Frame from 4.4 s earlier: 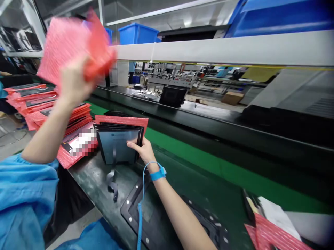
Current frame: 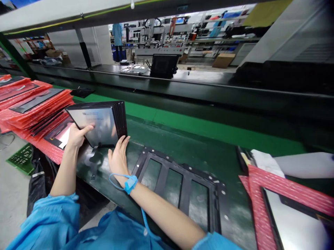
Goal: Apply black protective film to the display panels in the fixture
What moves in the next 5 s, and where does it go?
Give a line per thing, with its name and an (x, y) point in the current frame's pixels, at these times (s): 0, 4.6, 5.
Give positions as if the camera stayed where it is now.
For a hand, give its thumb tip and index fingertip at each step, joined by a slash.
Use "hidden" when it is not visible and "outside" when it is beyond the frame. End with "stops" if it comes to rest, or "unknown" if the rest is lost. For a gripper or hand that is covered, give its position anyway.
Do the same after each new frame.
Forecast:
stack of bare display panels: (98, 124) (310, 228) (310, 228)
black display panel: hidden (204, 216) (181, 199)
left hand: (93, 127)/(91, 124) (145, 176)/(152, 164) (144, 180)/(152, 161)
right hand: (112, 150)/(123, 135) (246, 232)/(267, 212) (218, 198)/(235, 193)

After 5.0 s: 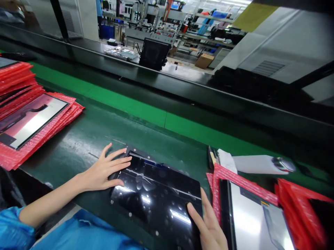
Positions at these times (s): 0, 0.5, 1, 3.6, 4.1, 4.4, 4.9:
black display panel: (157, 201) (155, 197) (156, 200) (155, 192) (146, 195) (143, 193) (144, 186)
left hand: (122, 183)/(132, 162) (122, 181)/(131, 162) (118, 171)/(128, 158) (132, 179)/(130, 160) (129, 170)/(132, 151) (130, 167)/(133, 149) (110, 188)/(123, 169)
right hand: (189, 198)/(202, 189) (186, 195)/(198, 186) (183, 196)/(196, 186) unknown

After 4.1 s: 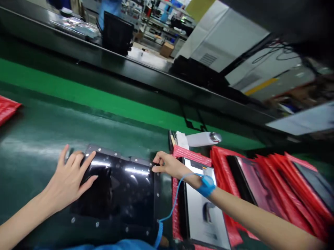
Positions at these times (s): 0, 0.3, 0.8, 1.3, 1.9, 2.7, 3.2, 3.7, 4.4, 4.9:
black display panel: (117, 192) (111, 194) (110, 174) (109, 176) (115, 174) (125, 129) (97, 92) (77, 84) stops
thin black plastic frame: (193, 117) (193, 117) (193, 117) (193, 117) (193, 117) (193, 117) (193, 117) (175, 109) (149, 200) (120, 193)
left hand: (95, 174)/(96, 152) (96, 170)/(98, 149) (71, 203)/(86, 177) (80, 200)/(89, 173) (88, 217)/(81, 175) (89, 136)/(89, 136) (110, 80)/(104, 73) (160, 115)/(158, 108) (103, 156)/(122, 168) (95, 167)/(117, 180)
right hand: (151, 168)/(157, 164) (151, 166)/(156, 162) (153, 223)/(158, 188) (154, 209)/(161, 186) (133, 169)/(125, 158) (180, 155)/(180, 139) unknown

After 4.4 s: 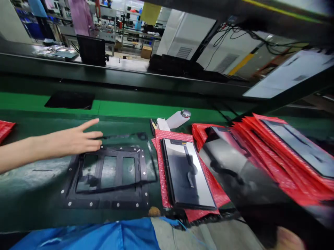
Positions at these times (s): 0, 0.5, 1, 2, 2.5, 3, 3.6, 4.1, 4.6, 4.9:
black display panel: hidden hidden (139, 177) (109, 176) (109, 179) (110, 178) (106, 178) (106, 175) stops
thin black plastic frame: (117, 163) (104, 173) (80, 174) hidden hidden hidden hidden hidden hidden hidden
left hand: (87, 146)/(103, 152) (85, 160)/(104, 165) (66, 155)/(78, 151) (76, 181)/(80, 157) (73, 172)/(79, 154) (73, 173)/(83, 158) (79, 187)/(83, 160) (89, 168)/(87, 146) (90, 167)/(87, 143) (78, 179)/(83, 157)

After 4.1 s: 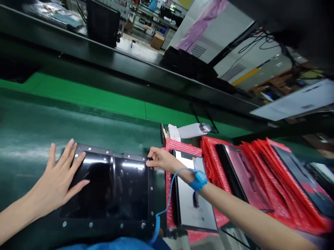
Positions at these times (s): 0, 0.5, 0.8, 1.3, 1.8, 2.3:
left hand: (88, 177)/(88, 151) (90, 176)/(90, 148) (75, 191)/(83, 164) (68, 200)/(78, 173) (79, 200)/(75, 170) (79, 197)/(74, 170)
right hand: (145, 163)/(150, 158) (142, 158)/(150, 157) (145, 201)/(151, 173) (145, 211)/(154, 175) (133, 171)/(129, 155) (124, 163)/(119, 146)

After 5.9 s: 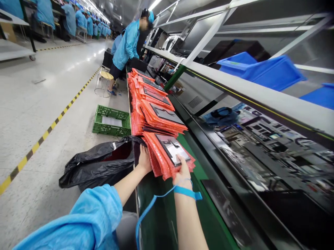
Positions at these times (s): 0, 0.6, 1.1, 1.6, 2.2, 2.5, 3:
black trash bag: (102, 165) (102, 165) (102, 165) (101, 165) (103, 170) (109, 170) (109, 174)
stack of panels in red bubble wrap: (170, 153) (161, 152) stops
left hand: (160, 154)/(157, 147) (157, 167)/(158, 165) (125, 176)/(121, 162) (124, 175)/(124, 168) (81, 162)/(80, 158) (96, 157)/(95, 152) (109, 212)/(108, 209)

